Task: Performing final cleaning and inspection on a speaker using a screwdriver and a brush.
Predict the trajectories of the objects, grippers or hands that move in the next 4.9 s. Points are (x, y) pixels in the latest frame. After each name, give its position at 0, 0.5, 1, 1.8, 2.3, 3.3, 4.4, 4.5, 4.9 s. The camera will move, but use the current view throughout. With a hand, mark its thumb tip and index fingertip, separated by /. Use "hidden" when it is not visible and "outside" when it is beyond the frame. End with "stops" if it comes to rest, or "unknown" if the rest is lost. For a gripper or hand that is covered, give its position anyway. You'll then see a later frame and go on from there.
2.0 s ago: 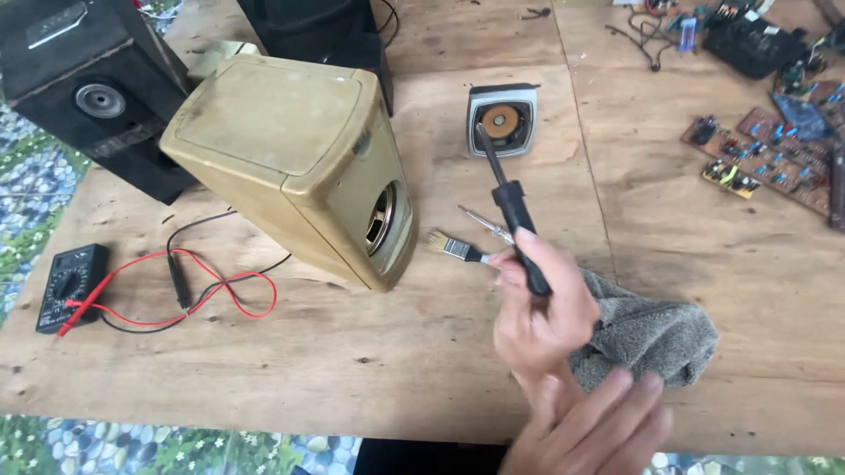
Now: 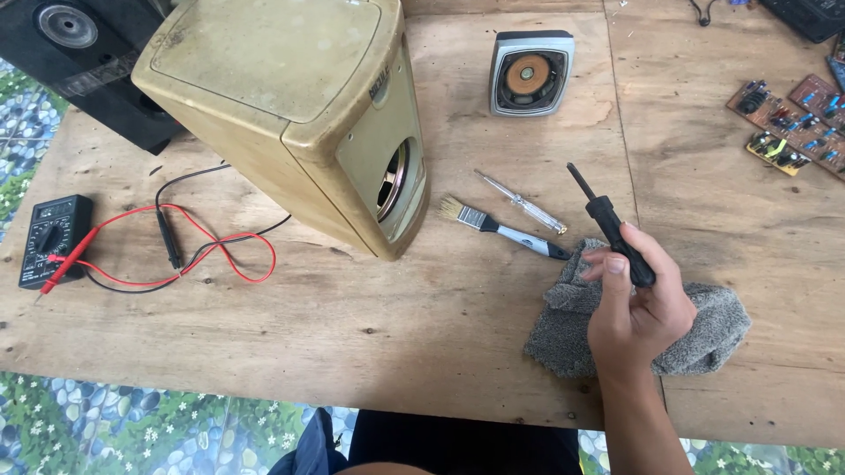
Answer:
black-handled screwdriver: (609, 222) (601, 222) (582, 223) (577, 228) (576, 233) (581, 241) stops
right hand: (622, 253)/(625, 225) (615, 253)/(620, 228) (594, 250)/(598, 227) (585, 254)/(591, 231) (587, 258)/(591, 235) (591, 260)/(591, 238) (592, 266)/(595, 242) stops

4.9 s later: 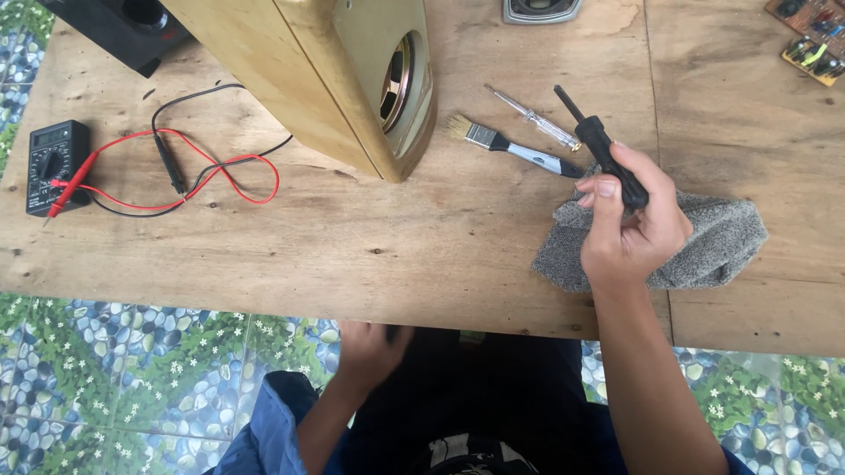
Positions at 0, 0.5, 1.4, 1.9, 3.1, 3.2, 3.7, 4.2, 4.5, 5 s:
black-handled screwdriver: (599, 144) (524, 139) (460, 134) (459, 131) (464, 146) stops
left hand: (431, 342)/(416, 313) (457, 376)/(467, 339) outside (331, 3)/outside (334, 16)/outside (333, 12)/outside (350, 15)/outside outside outside outside
right hand: (610, 173)/(614, 147) (550, 155)/(547, 130) (486, 132)/(474, 122) (478, 138)/(479, 117) (477, 156)/(487, 143) (482, 149)/(487, 153) (475, 151)/(481, 151) (475, 150)/(474, 129) (485, 150)/(483, 134) (483, 166)/(487, 143)

